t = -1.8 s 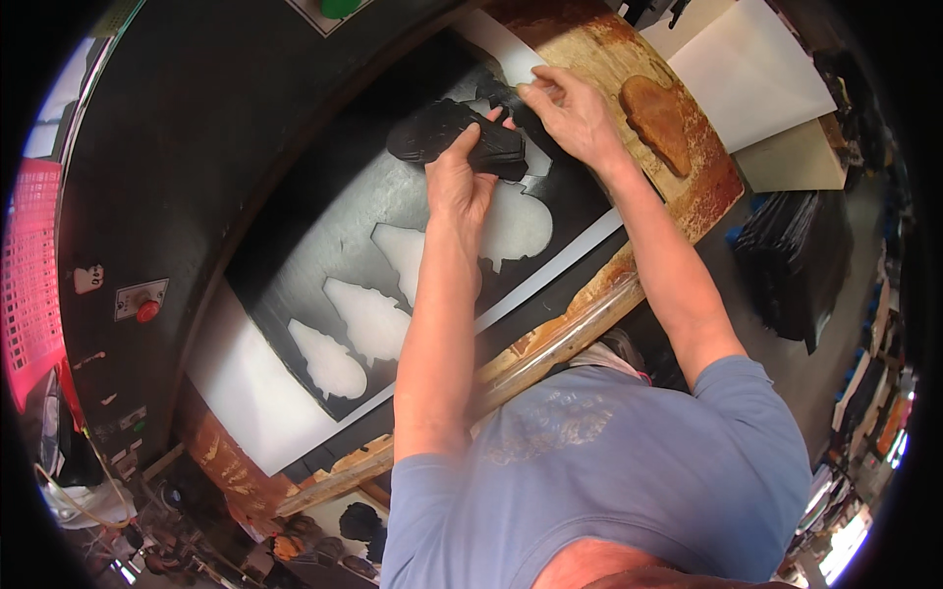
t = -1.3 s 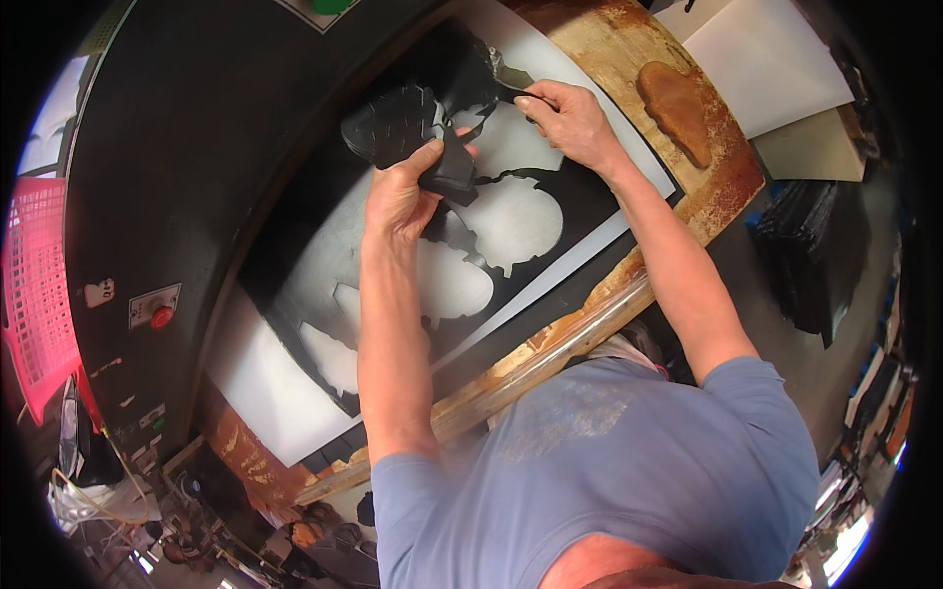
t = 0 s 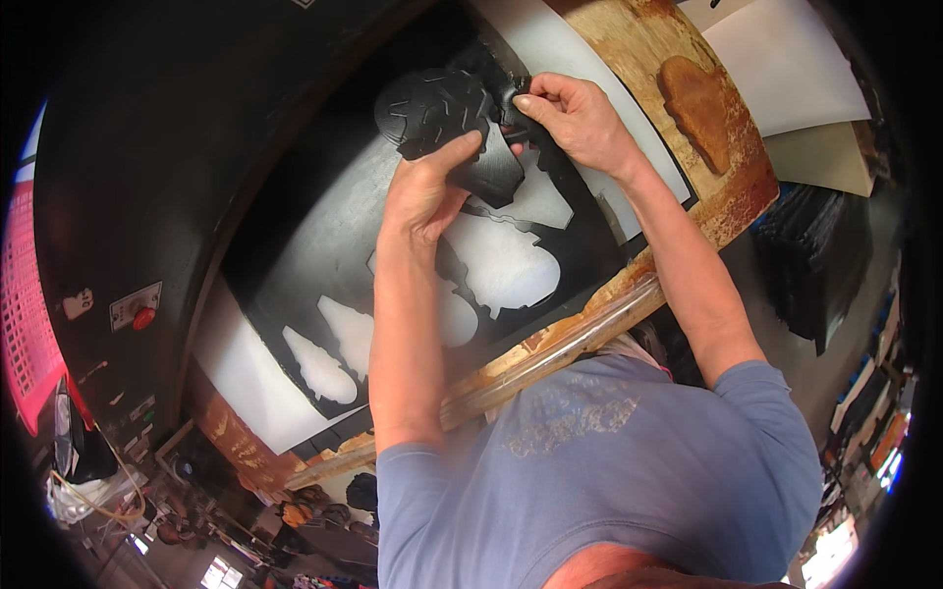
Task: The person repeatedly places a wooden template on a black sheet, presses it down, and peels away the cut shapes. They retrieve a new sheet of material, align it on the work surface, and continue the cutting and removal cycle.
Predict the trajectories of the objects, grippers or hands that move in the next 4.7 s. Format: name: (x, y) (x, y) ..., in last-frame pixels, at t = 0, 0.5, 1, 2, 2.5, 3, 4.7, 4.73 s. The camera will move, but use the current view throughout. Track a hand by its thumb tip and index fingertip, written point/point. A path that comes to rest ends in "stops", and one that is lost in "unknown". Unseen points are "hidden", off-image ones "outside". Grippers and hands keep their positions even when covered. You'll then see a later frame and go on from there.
stack of black cut pieces: (446, 127) (453, 125) (409, 151) (442, 167) (424, 173) (376, 246) (342, 338) (340, 338)
black sheet with cutouts: (354, 221) (349, 199) (349, 197) (375, 175) (382, 184) (409, 179) (283, 394) (283, 394)
left hand: (477, 135)/(479, 105) (472, 129)/(487, 105) (452, 171)/(458, 142) (463, 157)/(480, 151) (466, 188)/(464, 163) (389, 264)/(396, 224) (321, 406)/(304, 383) (319, 409)/(302, 387)
right hand: (515, 98)/(524, 121) (508, 107)/(523, 134) (509, 129)/(535, 143) (516, 161)/(551, 163) (518, 160)/(541, 161) (529, 134)/(530, 129) (330, 383)/(354, 370) (327, 384)/(346, 366)

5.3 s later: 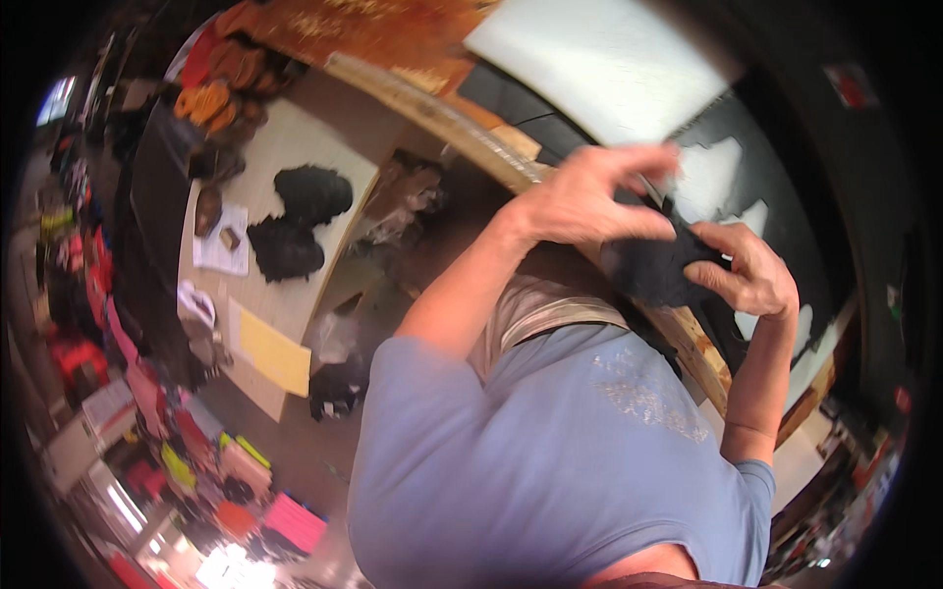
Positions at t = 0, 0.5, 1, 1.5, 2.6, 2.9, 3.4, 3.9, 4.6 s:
stack of black cut pieces: (659, 262) (424, 168) (311, 192) (317, 185) stops
wooden template die: hidden hidden hidden hidden (804, 409) (802, 397) (803, 394) (803, 396) (802, 388)
black sheet with cutouts: (766, 184) (766, 184) (766, 184) (766, 184) (813, 302) (808, 287) (816, 301) (815, 317) (804, 312)
left hand: (656, 224)/(666, 159) (404, 184)/(397, 160) (295, 200)/(290, 201) (285, 219)/(279, 222) (726, 319)/(742, 320) (695, 308)/(732, 302) (716, 324)/(733, 309) (697, 362)/(709, 349) (715, 379)/(717, 372)
right hand: (689, 272)/(682, 242) (617, 160)/(618, 127) (642, 149)/(638, 140) (628, 158)/(621, 144) (782, 384)/(799, 390) (786, 383)/(805, 389) stops

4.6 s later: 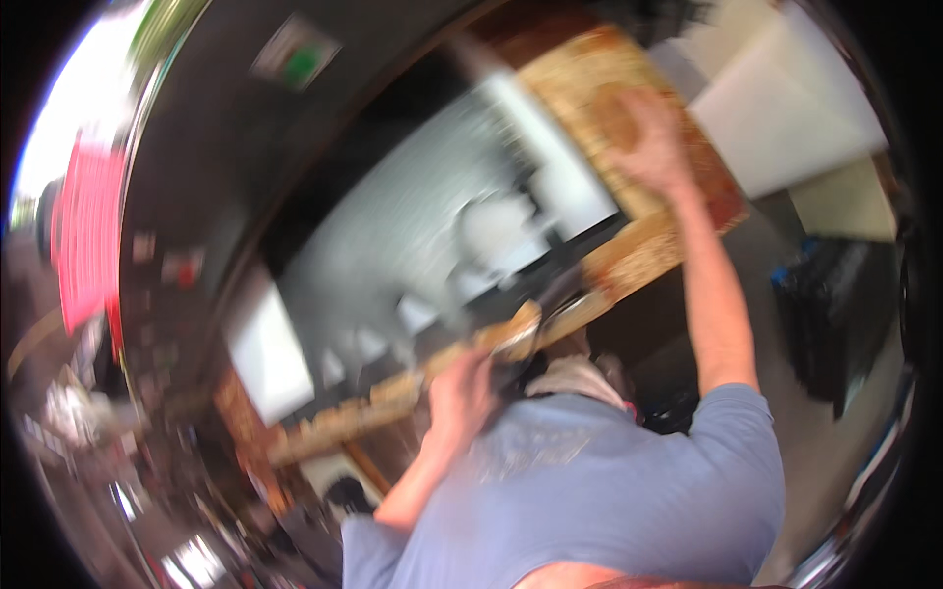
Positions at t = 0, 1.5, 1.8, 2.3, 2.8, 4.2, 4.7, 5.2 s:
wooden template die: (619, 118) (314, 285) (292, 281) (306, 294) (297, 300) hidden (314, 328) (304, 345)
black sheet with cutouts: (405, 236) (367, 238) (370, 229) (406, 223) (406, 223) (349, 308) (339, 348) (339, 348)
sliding wooden press table with white board: (457, 353) (457, 353) (457, 353) (457, 353) (457, 353) (351, 351) (349, 434) (349, 434)
left hand: (484, 362)/(484, 352) (295, 331)/(286, 322) (294, 331)/(282, 321) (304, 317)/(288, 301) (299, 341)/(291, 330) (342, 345)/(343, 352) (309, 368)/(299, 356) (324, 365)/(311, 353)
right hand: (613, 148)/(619, 92) (329, 303)/(302, 262) (300, 307)/(291, 250) (314, 277)/(307, 254) (313, 264)/(313, 254) (415, 239)/(446, 249) (324, 352)/(307, 310) (317, 363)/(284, 326)

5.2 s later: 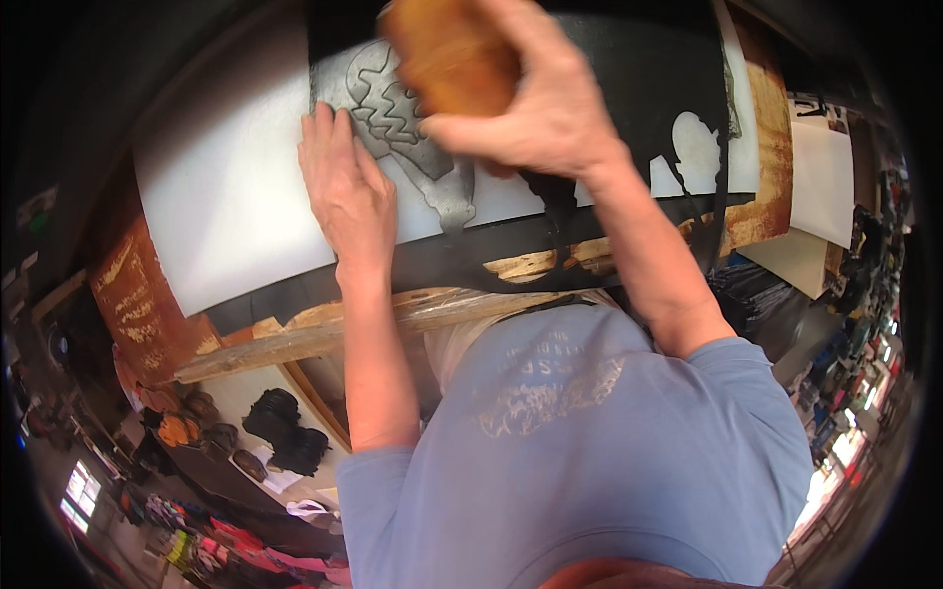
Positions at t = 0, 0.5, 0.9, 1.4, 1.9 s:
wooden template die: (449, 56) (511, 75) (521, 79) hidden hidden
black sheet with cutouts: (604, 103) (604, 103) (598, 121) (578, 175) (557, 166)
sliding wooden press table with white board: (471, 290) (471, 290) (493, 294) (527, 275) (518, 269)
left hand: (353, 145)/(343, 112) (352, 143)/(345, 115) (507, 260)/(508, 262) (503, 229)/(489, 240) (526, 220)/(516, 214)
right hand: (440, 109)/outside (495, 116)/(515, 38) (544, 144)/(568, 65) (723, 122)/(714, 121) (651, 153)/(648, 157)

